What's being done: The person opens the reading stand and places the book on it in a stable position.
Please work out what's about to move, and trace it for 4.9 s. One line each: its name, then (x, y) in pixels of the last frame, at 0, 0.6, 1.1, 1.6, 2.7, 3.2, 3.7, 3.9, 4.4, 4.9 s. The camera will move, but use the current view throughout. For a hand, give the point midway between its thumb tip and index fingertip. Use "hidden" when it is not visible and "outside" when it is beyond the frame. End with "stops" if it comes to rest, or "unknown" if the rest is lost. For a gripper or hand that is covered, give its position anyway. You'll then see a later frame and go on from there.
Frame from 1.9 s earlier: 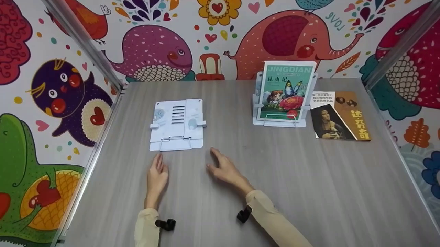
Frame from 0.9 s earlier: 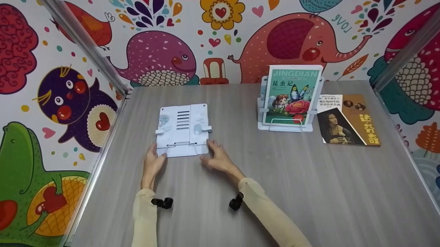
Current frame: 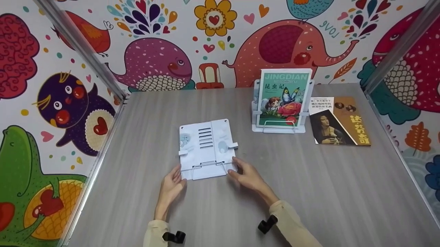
white folding reading stand: (207, 149) (225, 162) (238, 168) (247, 171) (254, 172) stops
left hand: (182, 175) (196, 188) (205, 188) (212, 188) (218, 168) (224, 163) stops
right hand: (231, 167) (255, 177) (272, 183) (283, 185) (274, 198) (274, 201) stops

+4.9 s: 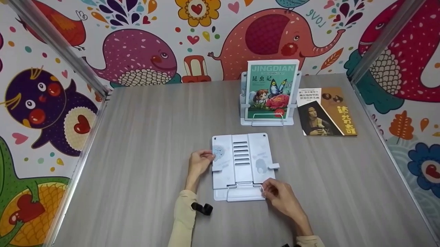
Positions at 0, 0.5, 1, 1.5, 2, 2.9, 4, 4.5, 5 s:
left hand: (213, 158) (214, 158) (213, 158) (213, 156) (209, 151) (208, 167) (223, 137) (230, 134) (224, 133)
right hand: (263, 195) (265, 192) (271, 152) (271, 151) (277, 144) (286, 158) (289, 177) (278, 180) (266, 187)

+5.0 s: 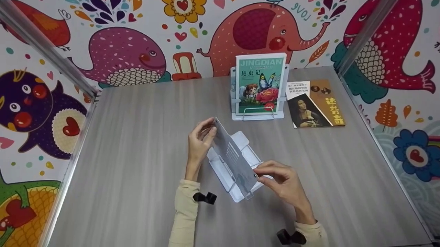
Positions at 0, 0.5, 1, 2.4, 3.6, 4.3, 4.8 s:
left hand: (215, 127) (223, 122) (224, 122) (237, 122) (244, 123) (237, 123) (225, 124)
right hand: (257, 179) (240, 182) (239, 173) (250, 170) (252, 171) (255, 181) (261, 175)

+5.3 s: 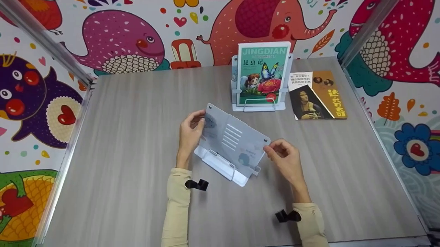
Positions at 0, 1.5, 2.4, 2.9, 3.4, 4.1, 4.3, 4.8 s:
brown and white book with a portrait cover: (316, 95) (316, 95) (316, 95) (317, 94) (319, 115) (330, 118) (338, 116) (330, 110)
left hand: (204, 119) (198, 129) (299, 135) (303, 127) (296, 133) (296, 141) (298, 141) (284, 135)
right hand: (267, 152) (270, 132) (345, 120) (344, 121) (351, 143) (347, 154) (348, 155) (337, 141)

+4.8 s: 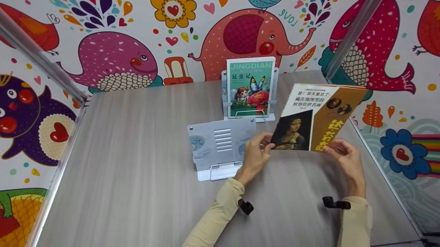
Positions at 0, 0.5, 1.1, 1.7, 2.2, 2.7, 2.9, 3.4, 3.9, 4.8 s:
brown and white book with a portrait cover: (314, 118) (288, 111) (256, 106) (231, 112) (225, 119) (222, 127) (222, 128) (223, 131) (224, 132) (224, 137)
left hand: (274, 144) (251, 140) (223, 139) (202, 144) (197, 149) (196, 151) (196, 151) (195, 150) (195, 149) (192, 153)
right hand: (325, 149) (304, 141) (277, 136) (257, 137) (253, 143) (252, 148) (252, 148) (252, 147) (252, 148) (259, 149)

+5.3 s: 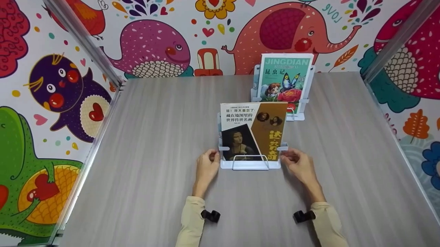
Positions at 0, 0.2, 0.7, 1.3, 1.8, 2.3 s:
white folding reading stand: (250, 164) (250, 164) (240, 158) (227, 147) (224, 135) (222, 122)
brown and white book with a portrait cover: (252, 131) (253, 131) (241, 127) (224, 120) (219, 111) (218, 98)
left hand: (218, 156) (218, 157) (211, 155) (196, 149) (194, 142) (197, 132)
right hand: (281, 159) (281, 159) (269, 154) (251, 149) (241, 144) (238, 137)

